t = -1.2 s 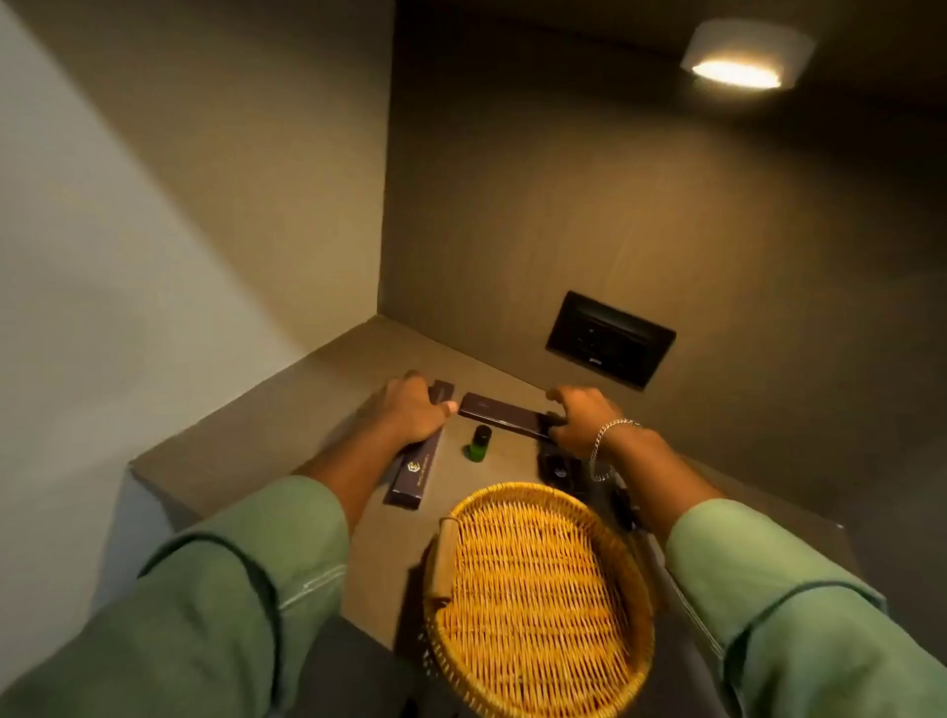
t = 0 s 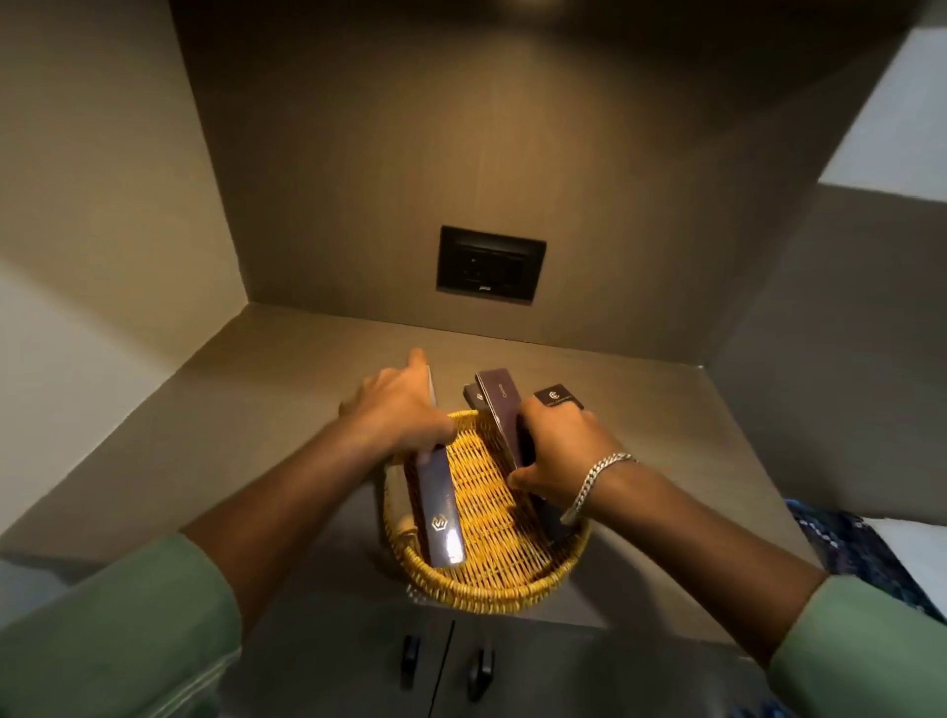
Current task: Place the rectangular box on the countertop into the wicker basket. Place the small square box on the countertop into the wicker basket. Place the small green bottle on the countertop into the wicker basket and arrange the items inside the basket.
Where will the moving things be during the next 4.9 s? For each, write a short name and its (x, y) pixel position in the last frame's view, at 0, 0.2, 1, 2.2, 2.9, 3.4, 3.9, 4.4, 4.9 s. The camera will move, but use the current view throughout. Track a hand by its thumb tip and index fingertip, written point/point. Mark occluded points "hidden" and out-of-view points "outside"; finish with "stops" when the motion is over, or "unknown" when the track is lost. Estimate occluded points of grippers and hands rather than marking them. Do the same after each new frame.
long dark brown rectangular box: (512, 437) (517, 438) (532, 461) stops
small dark brown square box: (475, 395) (475, 395) hidden (491, 485) (502, 492) (487, 484) stops
small dark brown square box: (558, 398) (558, 398) (553, 399) (513, 560) (517, 562) (515, 538) stops
small green bottle with black cap: (400, 388) (400, 388) (400, 388) (400, 388) (400, 388) (400, 388) (388, 391) (463, 367) (468, 434)
left hand: (450, 436)/(427, 368) (452, 453)/(423, 394) (485, 402)/(509, 383) (481, 513)/(471, 462) (504, 501)/(480, 448) (434, 509)/(421, 485) (430, 517)/(418, 479) (422, 512)/(409, 474) (416, 508)/(405, 467)
right hand: (508, 477)/(514, 419) (515, 480)/(519, 430) (567, 423)/(548, 379) (489, 573)/(526, 533) (495, 533)/(525, 512) (416, 380)/(385, 362) (403, 402)/(370, 387) (460, 377)/(450, 359) (472, 450)/(448, 437)

